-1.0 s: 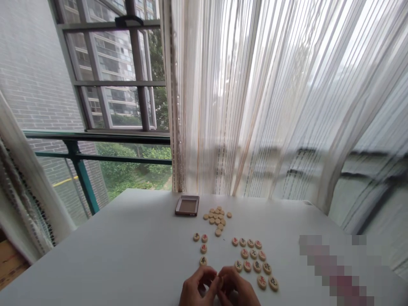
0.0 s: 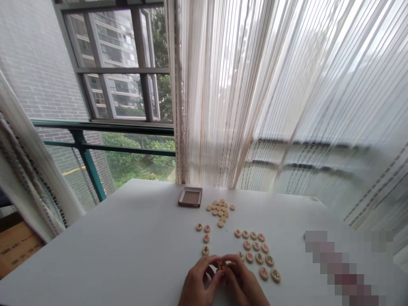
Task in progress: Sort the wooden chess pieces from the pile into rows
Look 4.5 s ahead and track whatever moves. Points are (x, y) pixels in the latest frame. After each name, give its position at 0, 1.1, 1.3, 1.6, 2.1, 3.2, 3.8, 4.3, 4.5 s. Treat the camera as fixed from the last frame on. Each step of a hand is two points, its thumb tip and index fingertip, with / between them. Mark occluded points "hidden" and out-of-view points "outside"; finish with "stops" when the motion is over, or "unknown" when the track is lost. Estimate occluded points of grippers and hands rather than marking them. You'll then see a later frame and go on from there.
round wooden chess piece: (221, 264) (221, 265) (221, 272) (223, 275) (222, 266) (223, 268) stops
left hand: (223, 269)/(224, 262) (224, 271)/(225, 263) (227, 274)/(224, 273) (224, 269)/(226, 275) (224, 268)/(223, 267) stops
right hand: (226, 268)/(221, 263) (221, 276)/(221, 266) (222, 282)/(221, 275) (220, 281)/(223, 279) (222, 274)/(221, 269) (228, 271)/(224, 267) (226, 270)/(226, 268) (231, 271)/(225, 268) (227, 278)/(224, 265)

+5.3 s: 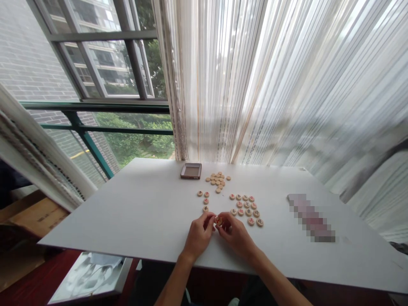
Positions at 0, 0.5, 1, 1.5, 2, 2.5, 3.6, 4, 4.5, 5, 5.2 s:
round wooden chess piece: (217, 222) (217, 220) (197, 198) stops
round wooden chess piece: (221, 187) (221, 187) (221, 187) (221, 187) (221, 187) (221, 187) (221, 186) (222, 184) (222, 207) (219, 216) (220, 217)
left hand: (216, 217)/(218, 216) (220, 221)/(218, 217) (198, 194)/(197, 195) (197, 197)/(195, 200) (198, 202)/(198, 200) (198, 201)/(198, 198) (195, 203)/(196, 198) (197, 202)/(197, 198) (197, 202)/(197, 196) (198, 199)/(197, 197) (212, 211)/(210, 209)
right hand: (220, 226)/(218, 221) (221, 224)/(215, 217) (220, 224)/(216, 216) (221, 223)/(215, 221) (221, 223)/(216, 224) (221, 215)/(215, 214) (224, 188)/(222, 188) (226, 189)/(222, 185) (220, 211)/(220, 205) (218, 219)/(222, 214) (219, 221)/(222, 218)

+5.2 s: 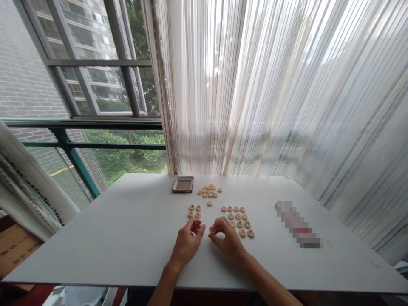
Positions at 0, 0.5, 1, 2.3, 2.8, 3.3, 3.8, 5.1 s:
left hand: (204, 225)/(202, 224) (207, 230)/(209, 227) (207, 232)/(208, 228) (210, 237)/(211, 230) (209, 234)/(210, 224) (211, 236)/(210, 233) (207, 231)/(211, 230) (210, 238)/(212, 230)
right hand: (211, 235)/(213, 231) (211, 238)/(208, 233) (211, 236)/(208, 232) (214, 229)/(211, 231) (212, 236)/(208, 229) (211, 242)/(207, 237) (211, 240)/(208, 237) (215, 230)/(209, 230)

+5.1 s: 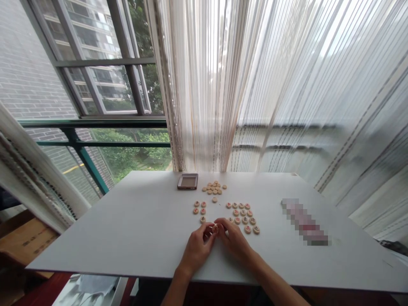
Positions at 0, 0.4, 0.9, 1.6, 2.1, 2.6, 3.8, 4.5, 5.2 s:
round wooden chess piece: (215, 229) (215, 227) (213, 228) (213, 226) (221, 228) (236, 231) (240, 229) stops
round wooden chess piece: (219, 192) (219, 192) (219, 192) (219, 192) (219, 192) (219, 192) (219, 192) (220, 192) (214, 224)
left hand: (216, 233)/(217, 226) (214, 230)/(215, 223) (215, 229)/(216, 229) (212, 228)/(214, 222) (213, 229)/(215, 227) (212, 230)/(215, 229) (218, 215)/(221, 214) (223, 199)/(224, 197) (213, 223)/(215, 218)
right hand: (220, 226)/(215, 226) (218, 233)/(211, 226) (216, 234)/(212, 231) (217, 229)/(211, 225) (221, 226)/(218, 228) (234, 232)/(233, 232) (242, 246)/(241, 230) (243, 249)/(241, 237) (233, 239)/(229, 231)

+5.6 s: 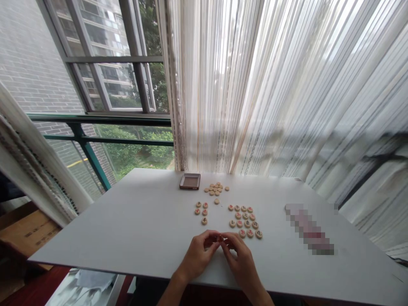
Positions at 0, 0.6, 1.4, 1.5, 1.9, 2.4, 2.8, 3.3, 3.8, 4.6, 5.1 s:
right hand: (224, 242)/(220, 236) (221, 243)/(217, 238) (222, 244)/(219, 238) (223, 244)/(219, 238) (224, 242)/(220, 237) (222, 243)/(222, 246) (225, 241)/(222, 240) (223, 243)/(219, 239) (220, 250)/(216, 243) (222, 246)/(218, 238) (221, 245)/(220, 242)

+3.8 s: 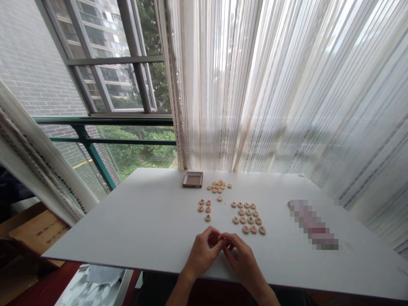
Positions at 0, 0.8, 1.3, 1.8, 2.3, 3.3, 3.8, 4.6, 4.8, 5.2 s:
right hand: (225, 245)/(221, 239) (226, 242)/(222, 234) (225, 241)/(225, 238) (229, 240)/(224, 234) (226, 241)/(223, 235) (224, 242)/(222, 237) (226, 240)/(224, 237) (229, 236)/(226, 237) (226, 239)/(225, 238) (229, 235)/(229, 233)

